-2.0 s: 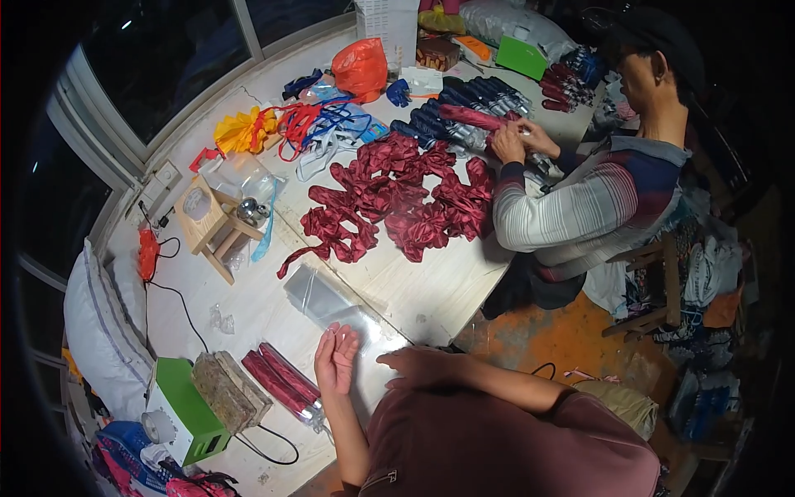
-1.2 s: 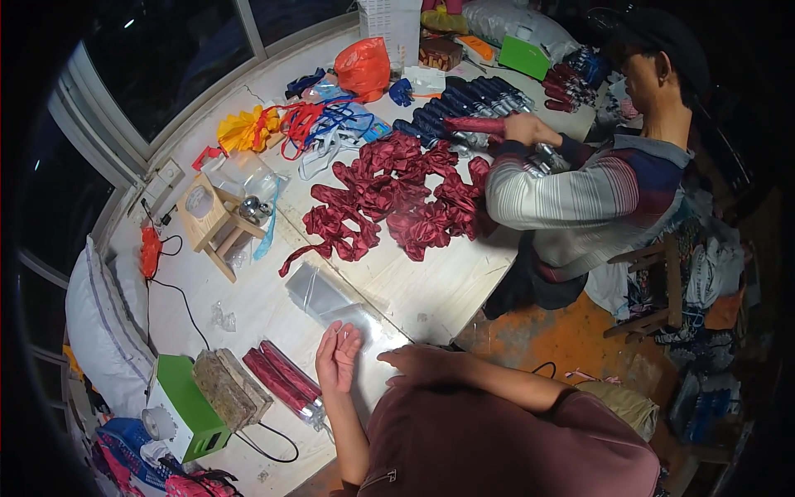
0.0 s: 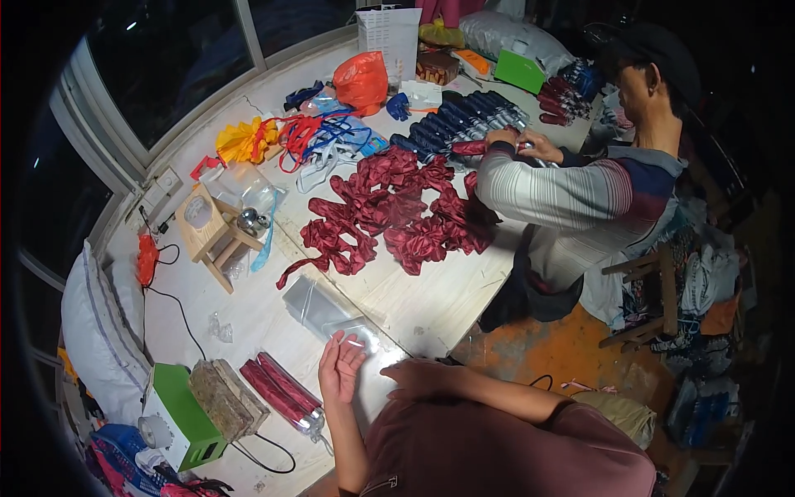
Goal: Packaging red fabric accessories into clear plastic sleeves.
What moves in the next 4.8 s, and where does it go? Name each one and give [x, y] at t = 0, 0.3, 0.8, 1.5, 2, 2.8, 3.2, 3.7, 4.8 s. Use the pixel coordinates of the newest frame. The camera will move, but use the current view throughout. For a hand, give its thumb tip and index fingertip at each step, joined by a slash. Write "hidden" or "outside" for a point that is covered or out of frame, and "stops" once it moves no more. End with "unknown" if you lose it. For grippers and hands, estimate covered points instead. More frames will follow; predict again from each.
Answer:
folded red umbrella with silver handle: hidden hidden hidden hidden hidden hidden hidden [490, 157] [472, 182]
red fabric umbrella cover: hidden hidden hidden [478, 233] [415, 275] [387, 301] [398, 289] [357, 261] [334, 241]
left hand: [334, 345]/[342, 334] [333, 345]/[340, 333] [325, 354]/[330, 341] [320, 368]/[302, 358] [400, 304]/[398, 294] [395, 340]/[395, 330] [396, 318]/[398, 310] [371, 276]/[374, 275] [347, 256]/[345, 249]
right hand: [392, 396]/[390, 378] [390, 396]/[389, 378] [400, 377]/[402, 360] [488, 244]/[488, 231] [418, 304]/[417, 297] [418, 335]/[410, 328] [421, 311]/[415, 307] [460, 198]/[458, 191] [517, 138]/[524, 143]

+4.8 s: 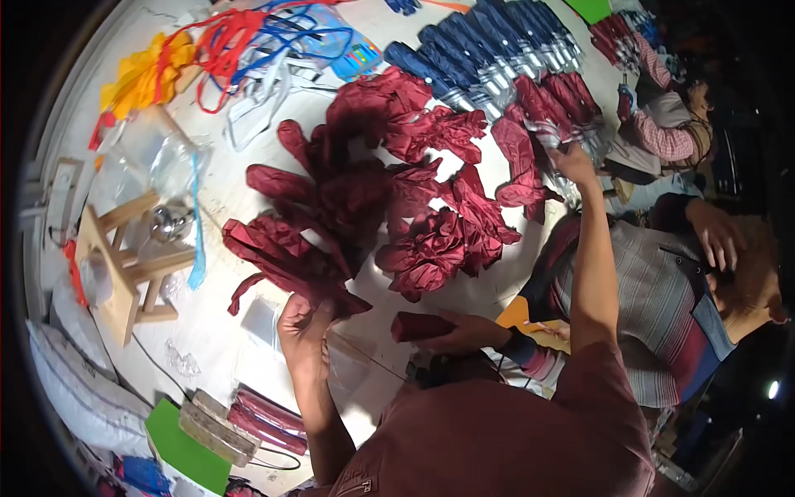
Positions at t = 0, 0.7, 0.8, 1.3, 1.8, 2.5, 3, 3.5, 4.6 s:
folded red umbrella with silver handle: [542, 122] [299, 453] [306, 471] outside outside outside [308, 489] outside outside
red fabric umbrella cover: [304, 273] [220, 353] [228, 388] [233, 450] [228, 456] [203, 454] [221, 438] [219, 482] [257, 490]
left hand: [327, 303]/[323, 290] [217, 356]/[220, 344] [220, 388]/[221, 383] [235, 450]/[240, 455] [234, 461]/[239, 452] [207, 450]/[212, 457] [230, 436]/[236, 439] [244, 484]/[247, 481] [290, 494]/[268, 487]
right hand: [636, 96]/[640, 106] [392, 430]/[379, 400] [391, 434]/[380, 408] [370, 457]/[354, 437] [374, 474]/[354, 461] [411, 464]/[397, 460] [381, 465]/[364, 442] [400, 473]/[380, 467] [403, 471]/[388, 478]

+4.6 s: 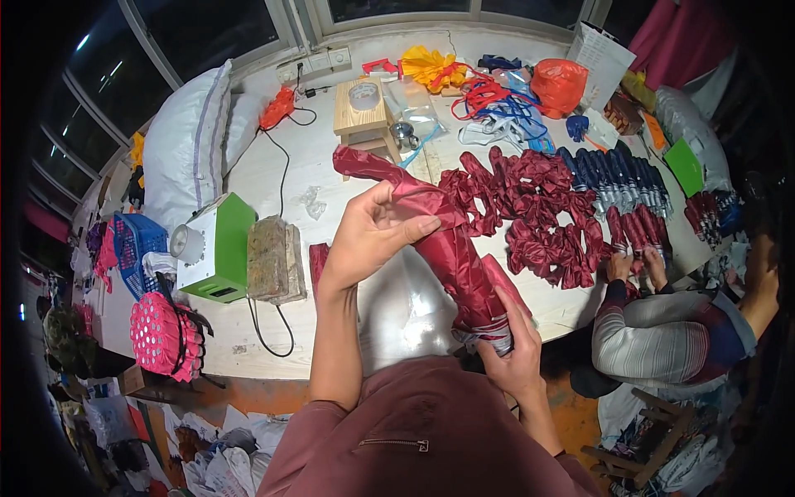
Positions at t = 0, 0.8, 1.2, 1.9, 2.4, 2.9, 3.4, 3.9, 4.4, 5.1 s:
folded red umbrella with silver handle: [462, 273] [449, 295] [447, 287] [430, 263] [422, 254] [415, 246] [414, 251] [424, 246] [418, 247] [409, 250]
red fabric umbrella cover: [404, 190] [414, 217] [418, 222] [397, 214] [398, 213] [396, 215] [399, 228] [416, 231] [415, 239] [406, 243]
left hand: [422, 222]/[422, 194] [419, 243]/[437, 200] [420, 257]/[436, 222] [418, 261]/[429, 225] [422, 283]/[441, 235] [436, 295]/[457, 252] [423, 277]/[446, 238] [449, 281]/[463, 249] [430, 254]/[443, 246] [427, 258]/[437, 264]
right hand: [479, 339]/[498, 289] [467, 346]/[453, 327] [471, 343]/[459, 323] [463, 330]/[467, 304] [464, 335]/[451, 328] [472, 321]/[457, 321] [469, 320]/[456, 324] [458, 319]/[455, 305] [446, 330]/[442, 315] [454, 338]/[455, 341]

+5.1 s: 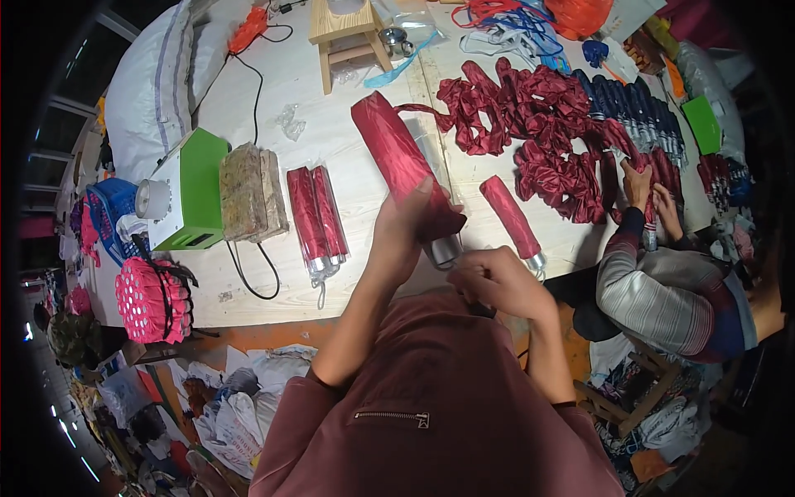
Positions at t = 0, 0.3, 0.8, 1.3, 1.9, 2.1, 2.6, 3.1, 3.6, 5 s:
folded red umbrella with silver handle: [407, 174] [447, 193] [472, 219] [467, 207] [516, 243] [471, 272] [492, 259] [455, 276] [466, 248] [403, 219]
red fabric umbrella cover: [404, 165] [444, 185] [471, 212] [465, 201] [515, 237] [468, 267] [489, 254] [451, 273] [463, 247] [398, 217]
clear plastic sleeve: hidden [410, 178] [415, 194] [412, 196] [397, 149] [397, 139] [398, 138] [368, 151] [368, 180] [365, 176]
left hand: [430, 185]/[441, 191] [450, 218]/[448, 220] [382, 237]/[368, 236] [387, 235]/[392, 237] [388, 146]/[408, 138] [397, 137]/[409, 130] [400, 160]/[419, 155] [379, 143]/[400, 132] [385, 169]/[396, 150] [411, 214]/[395, 157]
right hand: [460, 280]/[461, 283] [476, 223]/[469, 227] [471, 257]/[472, 261] [466, 256]/[471, 247] [511, 304]/[533, 268] [502, 323]/[520, 283] [512, 314]/[534, 275] [501, 323]/[514, 280] [504, 296]/[512, 255] [462, 265]/[461, 222]

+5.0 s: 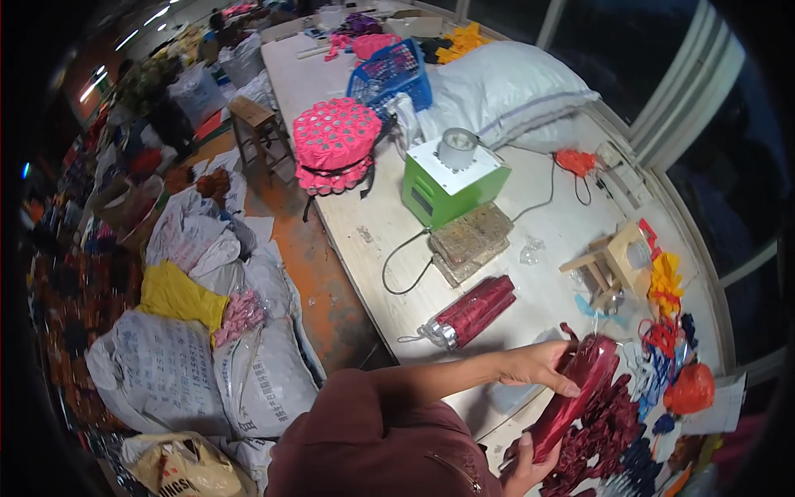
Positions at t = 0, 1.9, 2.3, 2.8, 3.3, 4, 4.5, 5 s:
folded red umbrella with silver handle: [571, 398] [459, 297] stops
red fabric umbrella cover: [573, 395] [466, 293] stops
clear plastic sleeve: [589, 367] [464, 294] stops
red umbrella in fabric cover: [533, 448] [533, 448] [533, 448] [533, 448] [533, 448] [521, 446] [542, 437] [547, 422]
left hand: [571, 399]/[592, 371] [459, 300]/[458, 294] [462, 297]/[461, 289] [447, 308]/[446, 305] [484, 403]/[473, 393] [492, 381]/[478, 377] [498, 365]/[488, 362] [519, 371]/[520, 376]
right hand: [524, 438]/[544, 421] [466, 400]/[470, 381] [459, 399]/[461, 385] [477, 399]/[475, 385] [501, 444]/[508, 436] [497, 457]/[498, 457] [519, 447]/[517, 443] [516, 442]/[531, 438]

